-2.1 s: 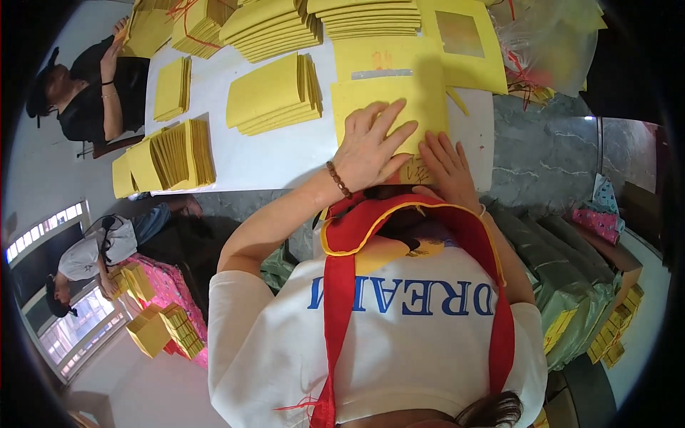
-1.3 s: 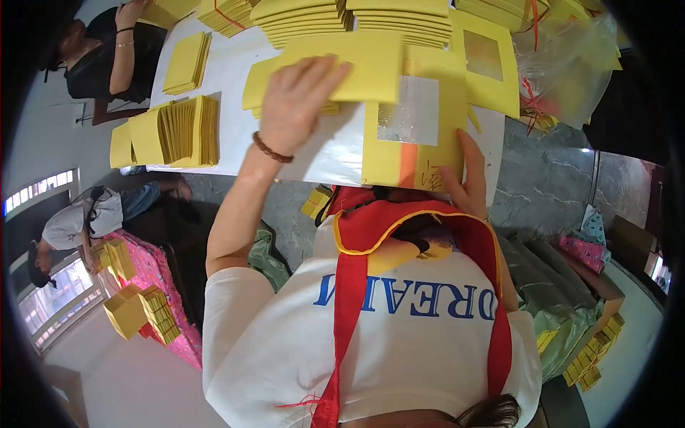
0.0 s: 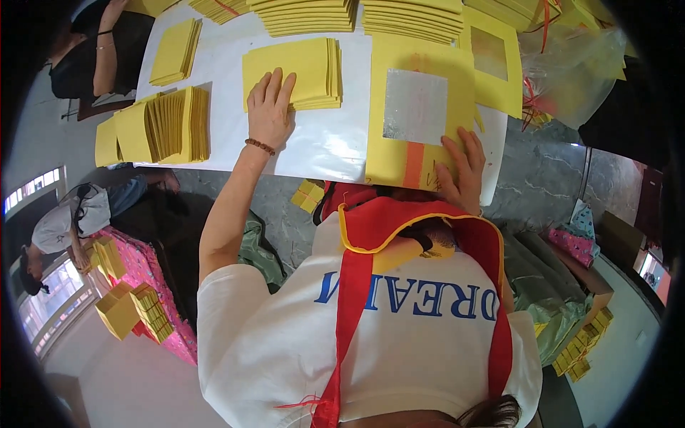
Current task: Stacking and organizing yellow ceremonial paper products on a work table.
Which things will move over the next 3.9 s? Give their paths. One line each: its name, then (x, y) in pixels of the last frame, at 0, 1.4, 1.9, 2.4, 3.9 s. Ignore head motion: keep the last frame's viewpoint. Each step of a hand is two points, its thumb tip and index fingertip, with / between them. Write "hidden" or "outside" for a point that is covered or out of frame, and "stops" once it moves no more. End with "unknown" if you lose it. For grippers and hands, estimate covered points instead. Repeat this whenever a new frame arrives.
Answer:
left hand: (285, 104)/(292, 75) (283, 109)/(292, 72) (285, 109)/(293, 73) (282, 111)/(293, 73) (379, 177)/(392, 166)

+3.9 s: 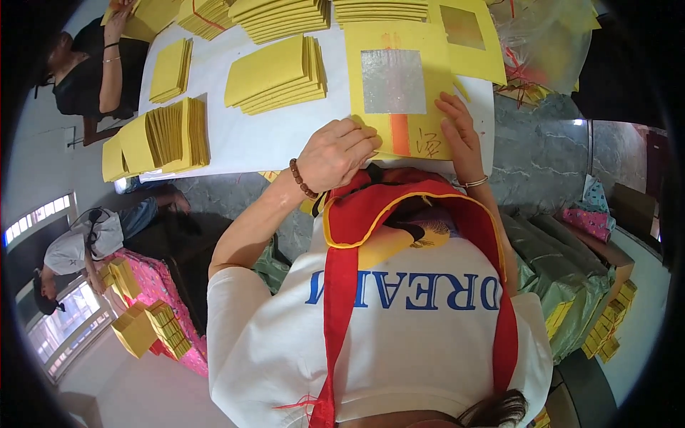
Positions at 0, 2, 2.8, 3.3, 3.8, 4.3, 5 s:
left hand: (369, 155)/(378, 142) (364, 133)/(364, 130) (376, 147)/(381, 131) (377, 162)/(393, 142) (377, 161)/(392, 140) (368, 143)/(380, 133) (378, 151)/(386, 135)
right hand: (441, 123)/(435, 104) (433, 145)/(438, 101) (439, 141)/(438, 104) (438, 139)/(438, 103) (438, 138)/(438, 102) (449, 159)/(439, 100) (434, 142)/(438, 104)

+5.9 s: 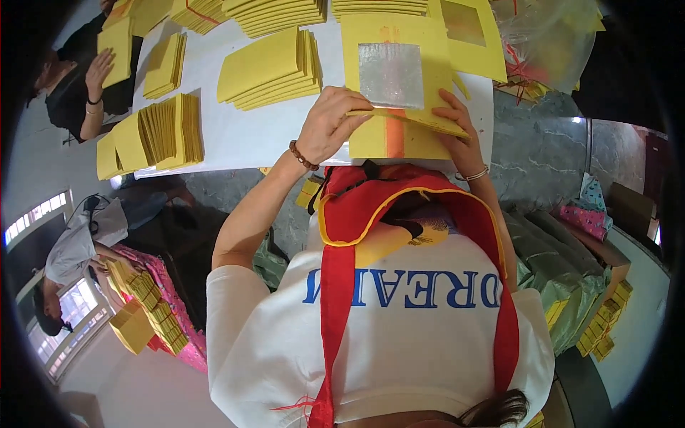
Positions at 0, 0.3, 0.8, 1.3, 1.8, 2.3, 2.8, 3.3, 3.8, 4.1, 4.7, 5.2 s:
yellow joss paper with foil and handwriting: (394, 77) (395, 78) (394, 77) (396, 78) (396, 86) (403, 76) (403, 62) (402, 89) (397, 75) stops
left hand: (363, 120)/(366, 106) (369, 124)/(369, 110) (371, 117)/(366, 108) (368, 125)/(369, 114) (360, 134)/(366, 121) (367, 92)/(365, 83) (364, 78)/(360, 70) (358, 114)/(358, 104) (355, 89)/(344, 90) (354, 87)/(340, 72) (409, 95)/(407, 56) (410, 106)/(414, 66)
right hand: (436, 135)/(433, 112) (438, 135)/(434, 112) (438, 135)/(435, 113) (437, 137)/(430, 120) (436, 141)/(433, 129) (435, 97)/(437, 83) (432, 77)/(433, 66) (437, 139)/(437, 119) (433, 86)/(443, 63) (429, 88)/(432, 71) (429, 87)/(432, 70) (411, 145)/(415, 108)

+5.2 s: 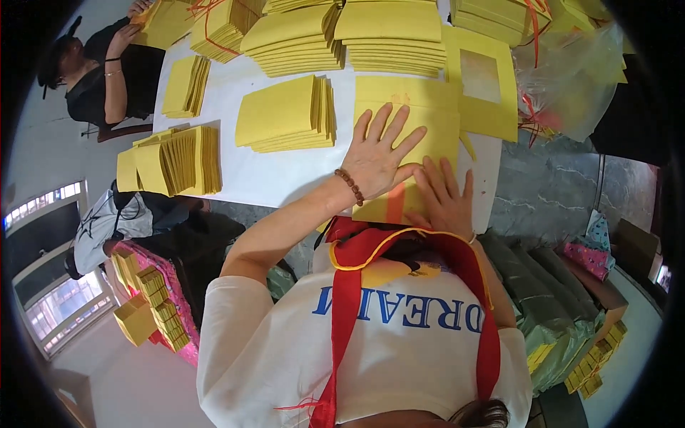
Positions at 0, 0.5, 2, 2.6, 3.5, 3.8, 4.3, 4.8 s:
yellow joss paper with foil and handwriting: (406, 141) (406, 139) (285, 109) (269, 112) stops
yellow joss paper with silver foil: (399, 204) (399, 204) (399, 204) (399, 204) (399, 204) (402, 155) stops
left hand: (415, 168)/(424, 129) (412, 183)/(425, 150) (301, 142)/(295, 109) (309, 136)/(310, 111) (374, 197)/(375, 171) (373, 217)/(387, 195) (374, 204)/(378, 198) (375, 198)/(373, 195)
right hand: (412, 205)/(419, 172) (412, 203)/(417, 169) (458, 173)/(462, 159) (463, 175)/(470, 153) (439, 182)/(454, 156) (431, 190)/(433, 178) (459, 164)/(443, 166) (460, 167)/(441, 167)

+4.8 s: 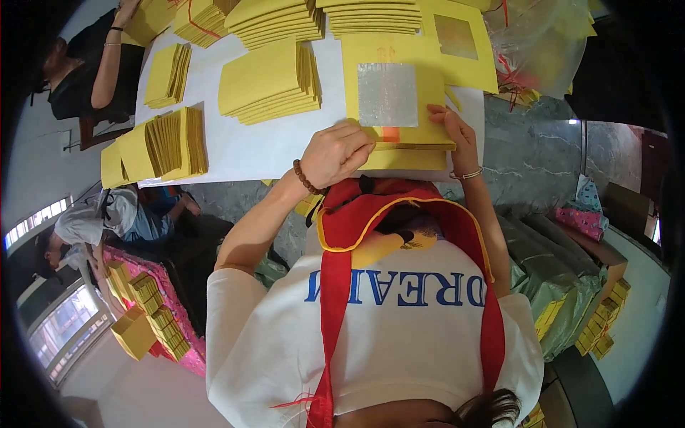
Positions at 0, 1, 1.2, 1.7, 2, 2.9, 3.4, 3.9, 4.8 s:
yellow joss paper with silver foil: (393, 97) (392, 94) (393, 94) (397, 113) (393, 106) (390, 104) (390, 109) (390, 105) (265, 75)
left hand: (368, 148)/(365, 146) (367, 156)/(375, 123) (349, 127)/(370, 105) (354, 143)/(357, 136) (353, 123)/(351, 119) (404, 127)/(410, 89) (401, 135)/(408, 102) (389, 145)/(400, 115) (254, 98)/(263, 75)
right hand: (447, 115)/(429, 119) (432, 135)/(428, 124) (435, 136)/(433, 120) (428, 144)/(431, 125) (425, 125)/(432, 102) (421, 117)/(427, 98) (403, 137)/(412, 103) (414, 132)/(415, 103) (351, 93)/(343, 79)

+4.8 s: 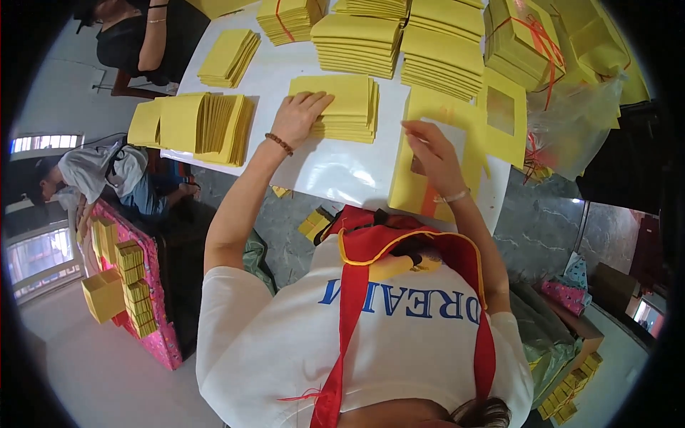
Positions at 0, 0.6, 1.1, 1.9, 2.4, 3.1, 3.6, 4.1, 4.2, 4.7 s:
yellow joss paper with silver foil: (331, 95) (334, 95) (335, 89) (336, 87) (336, 85) (340, 83) (334, 95) (334, 102) (337, 99) (340, 84)
stack of folded yellow papers: (335, 111) (335, 111) (337, 108) (337, 107) (337, 105) (340, 102) (338, 107) (337, 110) (340, 107) (344, 96)
left hand: (313, 113)/(329, 94) (330, 130)/(334, 95) (326, 118)/(330, 89) (324, 114)/(329, 89) (327, 115)/(331, 87) (322, 104)/(325, 83) (326, 127)/(333, 98) (323, 134)/(343, 104) (325, 130)/(346, 100) (334, 119)/(355, 86)
right hand: (410, 141)/(405, 126) (404, 133)/(395, 122) (370, 129)/(374, 113) (375, 130)/(381, 109) (386, 115)/(385, 111) unknown

